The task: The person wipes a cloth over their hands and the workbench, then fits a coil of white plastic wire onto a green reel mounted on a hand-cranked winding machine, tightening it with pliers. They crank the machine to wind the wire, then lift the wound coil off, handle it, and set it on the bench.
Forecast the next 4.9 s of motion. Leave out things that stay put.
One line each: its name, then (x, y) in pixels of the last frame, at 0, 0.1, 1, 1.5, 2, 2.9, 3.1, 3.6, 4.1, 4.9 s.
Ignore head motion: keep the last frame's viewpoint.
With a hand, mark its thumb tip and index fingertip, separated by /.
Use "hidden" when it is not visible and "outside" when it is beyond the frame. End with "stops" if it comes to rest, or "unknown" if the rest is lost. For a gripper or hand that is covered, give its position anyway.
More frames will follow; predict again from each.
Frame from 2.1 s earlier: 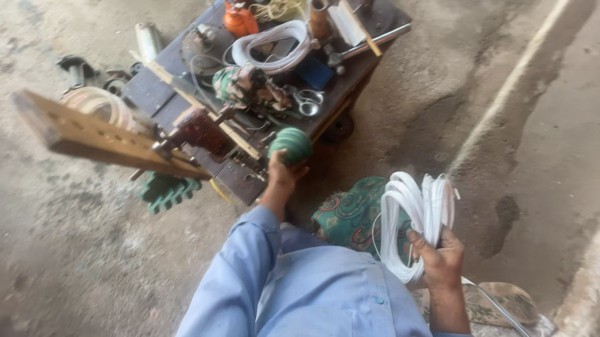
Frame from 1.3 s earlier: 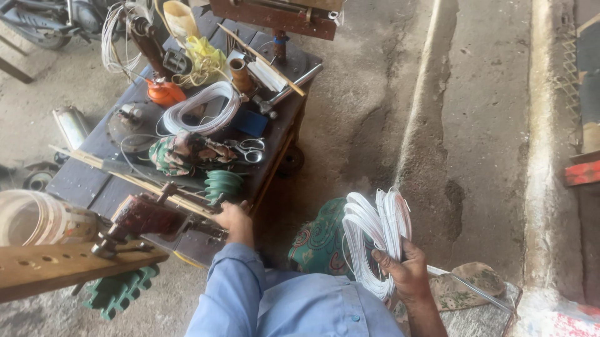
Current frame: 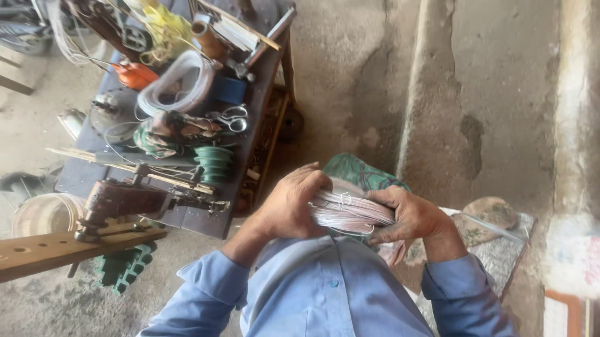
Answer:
coil of white wire: (349, 213) (346, 205) (303, 185) (319, 215) (306, 231) (304, 230) (288, 224) (230, 222) (238, 177) (225, 102)
left hand: (332, 225)/(330, 185) (330, 217)/(325, 181) (271, 193)/(239, 154) (265, 211)/(270, 185) (248, 274)/(246, 233) (235, 283)/(252, 237) (193, 289)/(212, 242) (140, 298)/(151, 258) (144, 204)/(145, 166) (180, 86)/(172, 88)
right hand: (373, 243)/(352, 206) (366, 232)/(349, 191) (326, 171)/(326, 144) (349, 205)/(336, 177) (387, 244)/(376, 205) (347, 236)/(333, 155) (312, 223)/(306, 158) (233, 222)/(209, 165) (252, 161)/(249, 136) (224, 68)/(220, 67)

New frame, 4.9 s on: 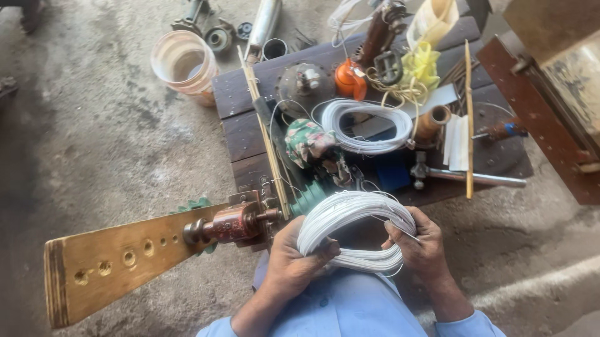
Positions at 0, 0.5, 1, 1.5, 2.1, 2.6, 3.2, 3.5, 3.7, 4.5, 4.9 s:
coil of white wire: (356, 230) (322, 114) (317, 133) (308, 146) stops
wooden winder arm with holes: (131, 257) (131, 257) (131, 257) (145, 254) (130, 260) stops
left hand: (338, 247)/(333, 224) (311, 289)/(308, 243) (190, 285)/(188, 274) (176, 275)/(172, 267) (169, 305)/(174, 295) (210, 304)/(216, 299) (190, 297)/(197, 284) (182, 314)/(193, 304) (184, 317)/(195, 308) (201, 325)/(210, 318) (205, 327)/(214, 322)
right hand: (389, 226)/(389, 216) (346, 130)/(348, 126) (337, 136)/(351, 121) (317, 204)/(330, 192) (312, 199)/(314, 199) (337, 200)/(336, 198) (326, 261)/(335, 255) outside outside outside outside

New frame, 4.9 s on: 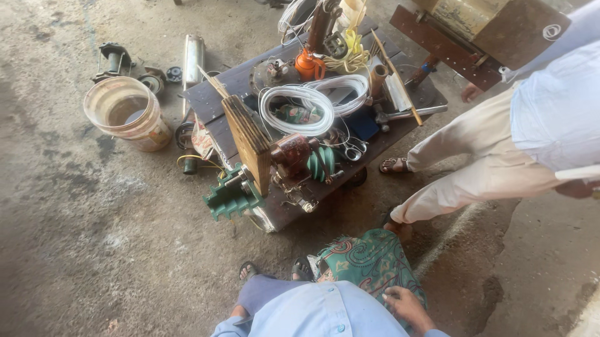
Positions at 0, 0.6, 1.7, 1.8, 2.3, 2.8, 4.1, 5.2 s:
green stepped reel: (321, 164) (321, 164) (321, 164) (321, 164) (321, 164) (321, 164) (321, 164) (330, 222)
small yellowish packet: hidden (235, 312) (268, 272) (258, 277) hidden hidden hidden hidden
small white and pink packet: hidden hidden (316, 251) (337, 239) hidden hidden hidden hidden
left hand: (266, 307)/(272, 301) (233, 322)/(240, 303) (247, 265)/(272, 263) (241, 269)/(265, 268) outside/(240, 325) (263, 326)/(263, 302) (175, 320)/(174, 307) (313, 304)/(320, 239)
right hand: (380, 294)/(382, 290) (366, 256)/(365, 246) (334, 254)/(334, 243) (353, 244)/(352, 234) (518, 247)/(516, 245) (544, 238)/(535, 233) (335, 163)/(337, 153) (366, 237)/(353, 228)

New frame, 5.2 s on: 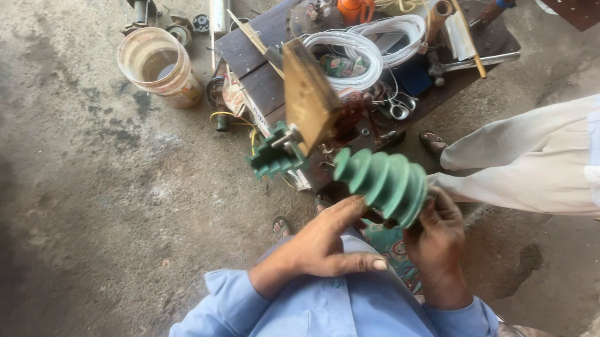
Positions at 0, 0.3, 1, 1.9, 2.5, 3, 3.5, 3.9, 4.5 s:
green stepped reel: (382, 184) (323, 205) (254, 117) (256, 130) (261, 116) (267, 116) (254, 129) (249, 143) (266, 116)
wooden winder arm with holes: (310, 96) (310, 96) (310, 96) (310, 96) (313, 71) (298, 52) (291, 50) (296, 60) (314, 35)
left hand: (375, 268)/(381, 204) (316, 239)/(332, 212) (285, 148)/(278, 123) (292, 152)/(279, 136) (297, 138)/(286, 125) (322, 135)/(295, 118) (313, 151)/(280, 132) (313, 149)/(284, 133) (329, 131)/(295, 114)
right hand: (429, 203)/(414, 193) (364, 230)/(358, 212) (353, 204)/(348, 191) (371, 127)/(372, 118) (368, 69)/(367, 62) (314, 82)/(309, 73) (420, 52)/(420, 48) (366, 113)/(363, 102) (368, 114)/(361, 107)

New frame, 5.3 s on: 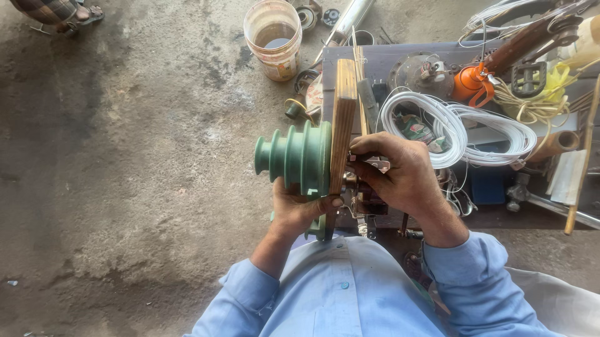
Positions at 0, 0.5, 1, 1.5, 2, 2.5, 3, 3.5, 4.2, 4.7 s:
green stepped reel: (295, 157) (295, 158) (296, 160) (295, 158) (295, 158) (294, 158) (295, 158) (299, 158) (288, 162) (253, 176)
wooden winder arm with holes: (342, 136) (343, 134) (344, 135) (344, 134) (344, 135) (344, 133) (346, 133) (354, 132) (333, 141) (287, 141)
small metal nut: (352, 157) hidden hidden hidden hidden hidden hidden hidden (347, 156) (370, 164)
left hand: (337, 201)/(326, 168) (337, 201)/(326, 170) (338, 201)/(322, 167) (336, 201)/(322, 166) (339, 202)/(324, 169) (335, 202)/(317, 166) (338, 202)/(325, 168) (339, 202)/(323, 164) (322, 201)/(310, 174) (303, 207)/(278, 169)
right hand: (354, 164)/(355, 148) (353, 165)/(355, 152) (352, 165)/(356, 149) (353, 164)/(354, 148) (358, 166)/(353, 148) (355, 155)/(359, 155) (362, 171)/(347, 147) (355, 151)/(353, 151) (340, 168)/(337, 146) (448, 156)/(444, 164)

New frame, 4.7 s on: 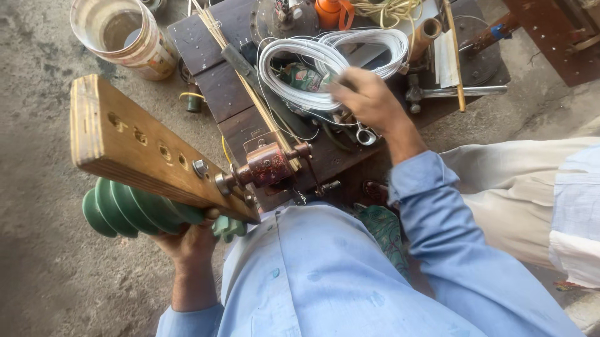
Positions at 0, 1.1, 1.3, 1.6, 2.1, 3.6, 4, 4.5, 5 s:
green stepped reel: (136, 211) (156, 185) (159, 178) (164, 167) (169, 162) (171, 165) (170, 167) (167, 156) (163, 141)
wooden winder arm with holes: (155, 154) (181, 144) (187, 134) (201, 130) (205, 124) (209, 120) (204, 120) (201, 105) (178, 111)
dark-handled pliers: hidden (357, 112) (297, 117) (264, 115) (262, 107) (274, 118) (263, 112) (266, 101) (273, 90)
left hand: (213, 211)/(164, 188) (229, 199)/(203, 177) (232, 189)/(204, 167) (234, 181)/(210, 163) (234, 175)/(201, 157) (237, 180)/(211, 163) (236, 177)/(204, 162) (232, 169)/(195, 147) (216, 163)/(191, 132)
right hand: (330, 90)/(332, 98) (354, 145)/(345, 132) (325, 126)/(316, 102) (290, 104)/(276, 83) (288, 96)/(265, 75) (322, 133)/(284, 115) (291, 112)/(268, 90) (287, 105)/(262, 85) (291, 102)/(267, 86)

